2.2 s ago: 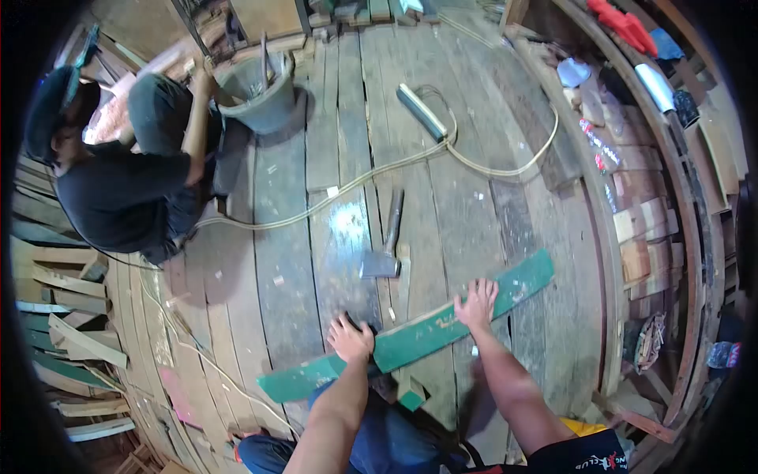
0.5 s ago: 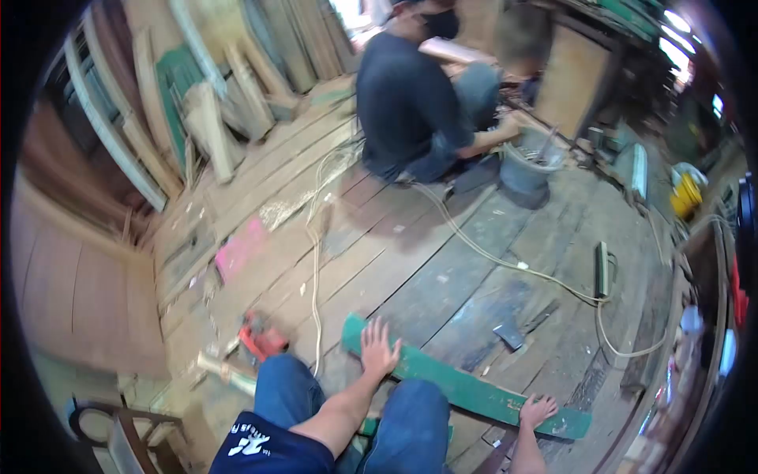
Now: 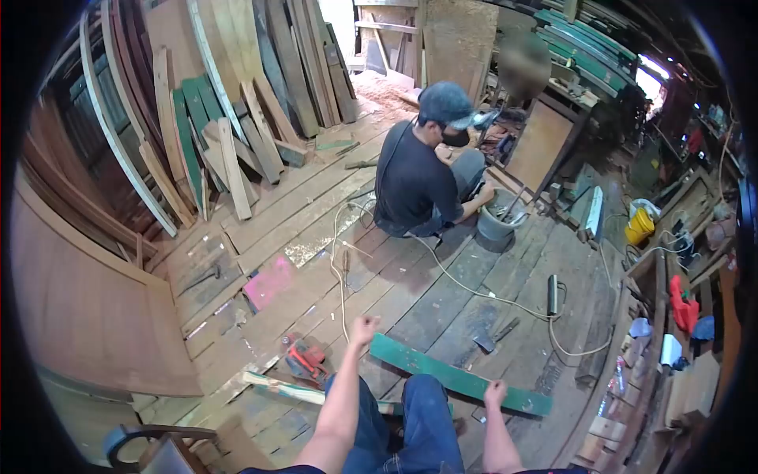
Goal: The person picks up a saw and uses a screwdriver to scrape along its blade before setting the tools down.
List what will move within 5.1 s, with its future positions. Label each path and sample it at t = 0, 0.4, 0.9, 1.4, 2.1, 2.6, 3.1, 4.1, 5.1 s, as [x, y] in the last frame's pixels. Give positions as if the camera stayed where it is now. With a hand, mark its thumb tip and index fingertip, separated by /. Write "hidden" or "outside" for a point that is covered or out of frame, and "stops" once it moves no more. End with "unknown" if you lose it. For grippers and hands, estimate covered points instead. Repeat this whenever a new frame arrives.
left hand: [378, 319]/[374, 324] [262, 473]/outside [213, 465]/[224, 464] [153, 441]/[156, 445] [119, 358]/[125, 363] [145, 265]/[148, 273] [201, 277]/[200, 270] [193, 280]/[194, 278] [158, 179]/[157, 183]
right hand: [493, 381]/[493, 383] [507, 467]/[509, 469] [494, 457]/[492, 462] [327, 462]/[334, 462] [242, 388]/[244, 395] [200, 226]/[200, 233] [230, 350]/[230, 354] [217, 336]/[216, 342] [172, 225]/[175, 237]

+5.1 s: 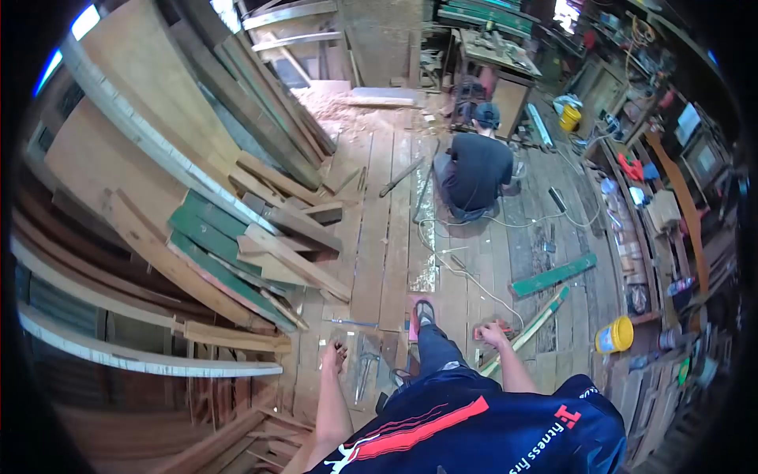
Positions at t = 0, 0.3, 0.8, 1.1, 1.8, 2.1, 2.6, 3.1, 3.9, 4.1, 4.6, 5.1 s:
left hand: [335, 339]/[339, 344] [328, 308]/[333, 312] [313, 255]/[316, 259] [333, 254]/[336, 262] [307, 205]/[305, 209] [313, 213]/[310, 219] [322, 202]/[312, 209] [322, 188]/[316, 192] [366, 196]/[361, 195] [372, 204]/[367, 202] [389, 217]/[387, 216] [400, 220]/[399, 217]
right hand: [481, 330]/[481, 334] [479, 318]/[478, 323] [484, 278]/[486, 282] [462, 279]/[454, 281] [406, 217]/[412, 221] [409, 208]/[418, 213] [422, 241]/[419, 251] [401, 264]/[403, 269] [400, 293]/[403, 289] [419, 307]/[418, 303] [452, 338]/[449, 334] [445, 335]/[443, 338]

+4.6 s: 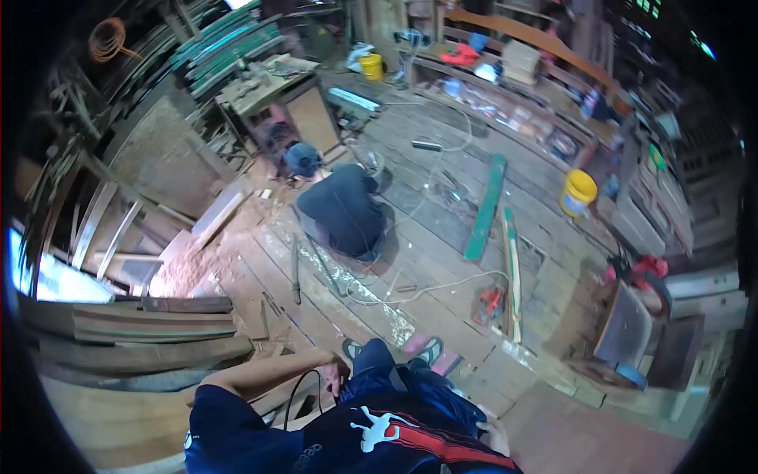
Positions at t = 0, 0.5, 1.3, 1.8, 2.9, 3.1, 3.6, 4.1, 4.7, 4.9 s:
left hand: [333, 394]/[329, 390] [341, 380]/[337, 372] [284, 364]/[292, 366] [273, 366]/[277, 364] [192, 291]/[196, 290] [178, 275]/[180, 274] [189, 238]/[190, 239] [186, 187]/[190, 190] [202, 143]/[206, 145] [213, 139]/[216, 141]
right hand: [478, 425]/[472, 420] [468, 399]/[468, 400] [391, 395]/[386, 393] [362, 387]/[360, 388] [260, 261]/[262, 265] [240, 238]/[241, 242] [230, 208]/[231, 213] [222, 197]/[220, 200] [233, 133]/[237, 134] [228, 116]/[233, 108]

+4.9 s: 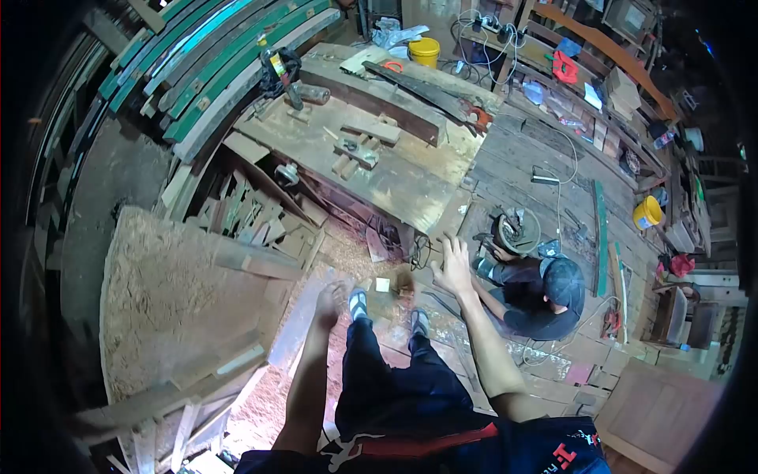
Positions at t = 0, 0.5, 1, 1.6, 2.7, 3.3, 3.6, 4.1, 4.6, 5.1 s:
hand saw with orange handle: [435, 97] [435, 97] [435, 97] [434, 96] [455, 79] [393, 210] [387, 222] [378, 222] [372, 215] [379, 225]
left hand: [335, 283]/[343, 281] [305, 260]/[313, 262] [341, 234]/[346, 237] [331, 252]/[336, 254] [331, 205]/[335, 207] [392, 231]/[398, 240] [377, 232]/[378, 241] [371, 234]/[373, 237] [366, 228]/[365, 227] [369, 233]/[369, 236]
right hand: [436, 263]/[442, 240] [396, 255]/[415, 219] [413, 222]/[422, 211] [484, 119]/[491, 132] [518, 131]/[518, 126] [472, 237]/[469, 227] [461, 242]/[456, 233] [455, 241]/[450, 230] [460, 235]/[453, 225] [449, 253]/[459, 225]

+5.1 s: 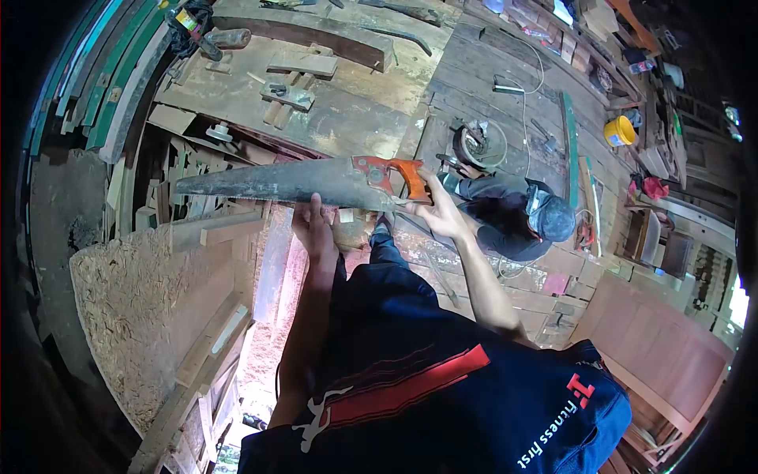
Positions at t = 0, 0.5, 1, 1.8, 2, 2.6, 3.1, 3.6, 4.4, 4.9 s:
hand saw with orange handle: [324, 182] [342, 209] [342, 224] [303, 203] [298, 208] [352, 281] [487, 377] [536, 401] [582, 370] [608, 329]
left hand: [315, 197]/[315, 200] [293, 196]/[303, 206] [286, 198]/[298, 223] [275, 212]/[277, 199] [262, 209]/[275, 202] [325, 275]/[334, 268] [486, 384]/[489, 379] [523, 423]/[515, 414] [578, 385]/[568, 389] [603, 336]/[597, 338]
right hand: [411, 204]/[420, 169] [403, 222]/[396, 204] [391, 183]/[399, 201] [414, 181]/[399, 194] [406, 204]/[394, 211] [445, 333]/[425, 330] [498, 418]/[486, 416] [496, 440]/[497, 435] [568, 402]/[567, 395] [605, 355]/[598, 353]

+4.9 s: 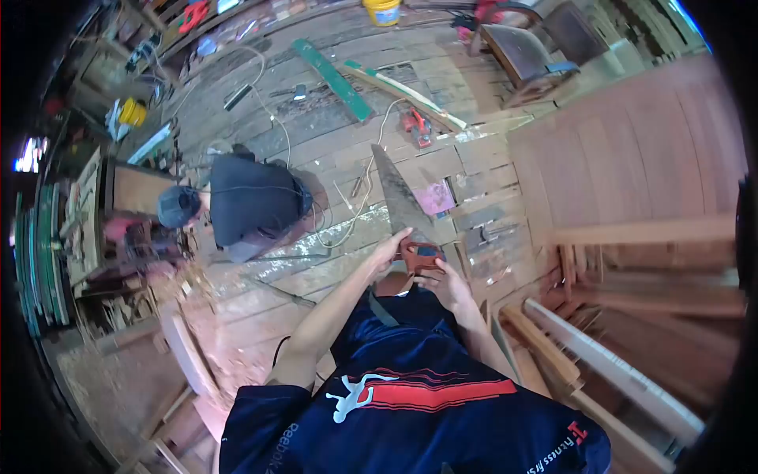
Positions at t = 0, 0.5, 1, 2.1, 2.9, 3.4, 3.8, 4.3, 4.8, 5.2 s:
hand saw with orange handle: [404, 211] [370, 235] [359, 302] stops
wooden-handled screwdriver: [356, 186] [356, 186] [356, 186] hidden [335, 242] [355, 314] [362, 305] [370, 302] stops
left hand: [409, 229]/[413, 239] [394, 251]/[399, 255] [377, 301]/[387, 296] [381, 293]/[380, 309] [393, 290]/[379, 307] [389, 290]/[384, 310] stops
right hand: [439, 260]/[424, 264] [455, 200]/[457, 207] [384, 202]/[387, 199] [348, 197]/[346, 192] [325, 244]/[324, 243] [346, 315]/[341, 312] [354, 306]/[351, 300] [365, 305]/[360, 300] [370, 299]/[366, 295] [373, 302]/[369, 298]

